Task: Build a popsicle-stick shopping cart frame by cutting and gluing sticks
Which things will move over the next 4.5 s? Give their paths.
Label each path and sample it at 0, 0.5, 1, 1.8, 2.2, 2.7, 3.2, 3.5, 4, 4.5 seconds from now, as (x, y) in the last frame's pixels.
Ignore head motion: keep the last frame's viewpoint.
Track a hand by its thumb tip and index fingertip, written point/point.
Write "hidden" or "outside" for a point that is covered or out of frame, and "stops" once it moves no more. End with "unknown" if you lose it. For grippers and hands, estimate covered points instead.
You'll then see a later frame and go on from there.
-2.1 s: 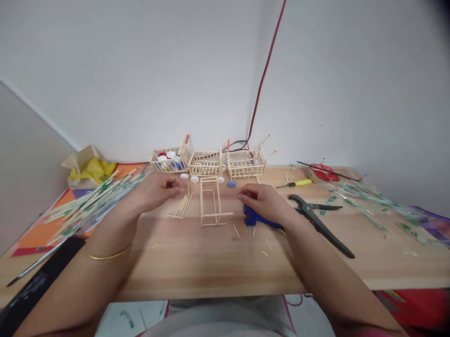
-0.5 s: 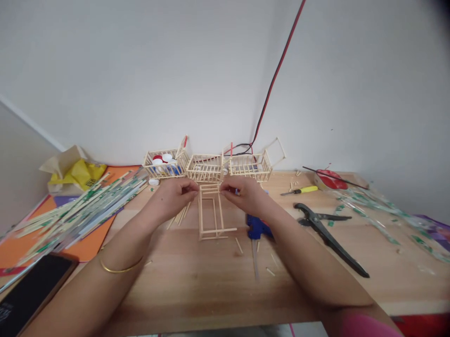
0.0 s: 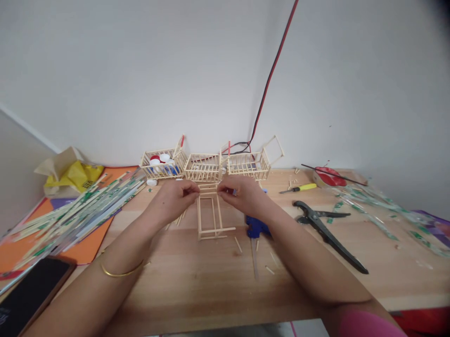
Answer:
short wooden stick: (208, 193) (208, 193) (208, 193) (242, 245) (278, 278) (265, 257) hidden hidden hidden hidden
black cutting pliers: (320, 223) (320, 223) (320, 223) (320, 223) (322, 225) (323, 232) (281, 268) (280, 266) (275, 264) (271, 262)
left hand: (197, 194)/(199, 198) (197, 194)/(199, 200) (198, 192)/(198, 198) (234, 254)/(239, 255) (269, 277)/(271, 284) (265, 261)/(261, 265) (265, 266)/(266, 264) (264, 266)/(267, 264) (264, 269)/(262, 267) (262, 270)/(260, 270)
right hand: (223, 192)/(221, 198) (223, 193)/(221, 198) (224, 194)/(221, 198) (300, 216)/(297, 216) (331, 249)/(327, 209) (330, 260)/(324, 231) (304, 303)/(285, 258) (303, 300)/(284, 259) (294, 299)/(280, 258) (291, 290)/(295, 281)

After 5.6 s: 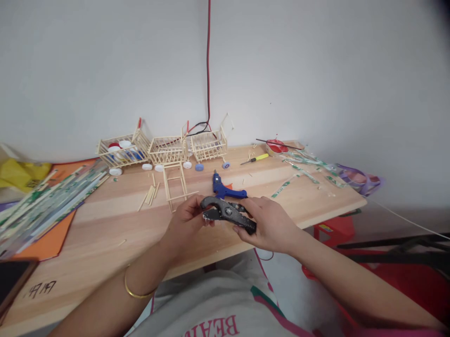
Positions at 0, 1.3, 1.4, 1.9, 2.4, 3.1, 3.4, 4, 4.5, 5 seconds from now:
wooden stick cart frame: (176, 186) (176, 186) (176, 186) (176, 186) (176, 186) (176, 186) (176, 186) (176, 186) (167, 181) (168, 180)
short wooden stick: hidden hidden hidden (213, 205) (216, 205) (222, 204) (203, 191) (172, 170) stops
black cutting pliers: (229, 213) (229, 212) (229, 213) (244, 197) (268, 182) stops
left hand: (214, 213)/(210, 214) (217, 216)/(212, 215) (219, 217)/(214, 217) (212, 205)/(217, 212) (215, 209)/(219, 205) (219, 217)/(220, 209) (201, 202)/(192, 197) (159, 168)/(161, 177) (165, 170)/(163, 180) (166, 171)/(164, 180)
right hand: (238, 227)/(231, 205) (242, 223)/(242, 214) (242, 224)/(241, 216) (247, 214)/(250, 206) (265, 192)/(276, 180) (253, 184)/(246, 179) (203, 200)/(198, 202) (182, 167)/(183, 171) (177, 170)/(179, 173) (184, 166)/(191, 173)

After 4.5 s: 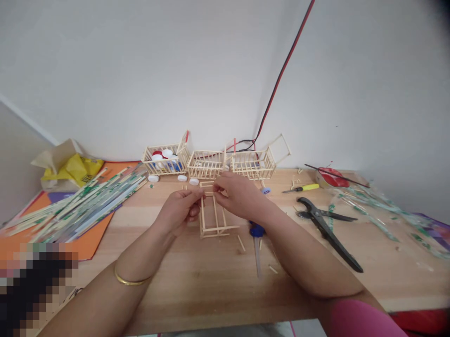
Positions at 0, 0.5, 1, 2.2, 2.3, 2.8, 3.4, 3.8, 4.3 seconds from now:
right hand: (218, 192)/(218, 195) (225, 188)/(231, 196) (215, 194)/(223, 195) (215, 193)/(225, 195) (215, 194)/(224, 195) (215, 194)/(224, 195) (215, 193)/(223, 195) (215, 192)/(225, 194) (213, 193)/(221, 197)

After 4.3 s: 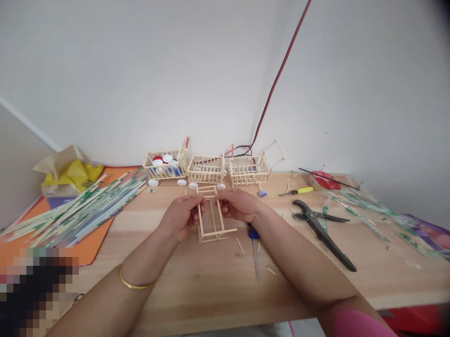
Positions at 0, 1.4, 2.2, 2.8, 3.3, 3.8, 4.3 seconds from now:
blue hot glue gun: (254, 233) (261, 206) (259, 211) (259, 211) (258, 210) (264, 210) (246, 219)
left hand: (207, 195)/(205, 204) (211, 198)/(211, 205) (213, 201)/(214, 205) (214, 202)/(214, 205) (213, 202)/(215, 207) (213, 200)/(214, 205) (217, 206)/(218, 211)
right hand: (213, 196)/(221, 200) (260, 212)/(250, 222) (251, 221)/(243, 213) (251, 219)/(244, 215) (250, 219)/(246, 217) (256, 218)/(253, 219) (238, 228)/(251, 231)

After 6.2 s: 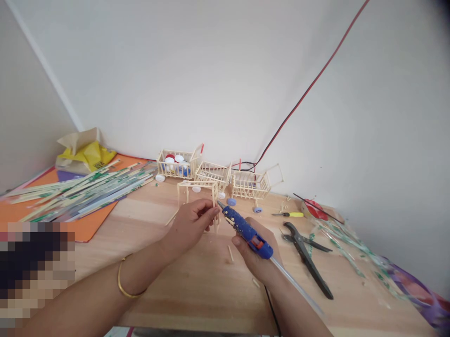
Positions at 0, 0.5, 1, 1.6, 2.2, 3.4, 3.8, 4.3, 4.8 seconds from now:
wooden stick cart frame: (201, 201) (201, 199) (201, 199) (220, 218) (218, 231) stops
blue hot glue gun: (246, 232) (245, 230) (245, 230) (269, 244) (260, 256) stops
right hand: (232, 235)/(241, 240) (231, 234)/(243, 241) (231, 235)/(244, 243) (263, 250)/(270, 248) (237, 212)/(233, 212) (219, 209)/(218, 214) stops

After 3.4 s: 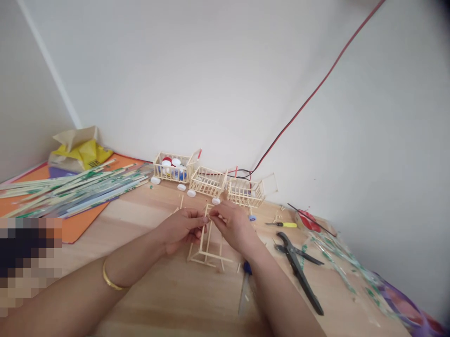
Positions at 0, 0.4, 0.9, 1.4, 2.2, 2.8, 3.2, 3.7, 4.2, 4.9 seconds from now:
wooden stick cart frame: (209, 235) (207, 238) (208, 238) (209, 237) (210, 238) (213, 238) (212, 238) (212, 238) (213, 236) (217, 231)
right hand: (212, 216)/(211, 220) (214, 216)/(211, 220) (213, 215)/(212, 219) (213, 215)/(212, 221) (215, 215)/(212, 217) (217, 217)/(217, 217) (216, 217)/(215, 220) (215, 217)/(214, 221) (233, 207)/(229, 208) (229, 239)/(226, 236)

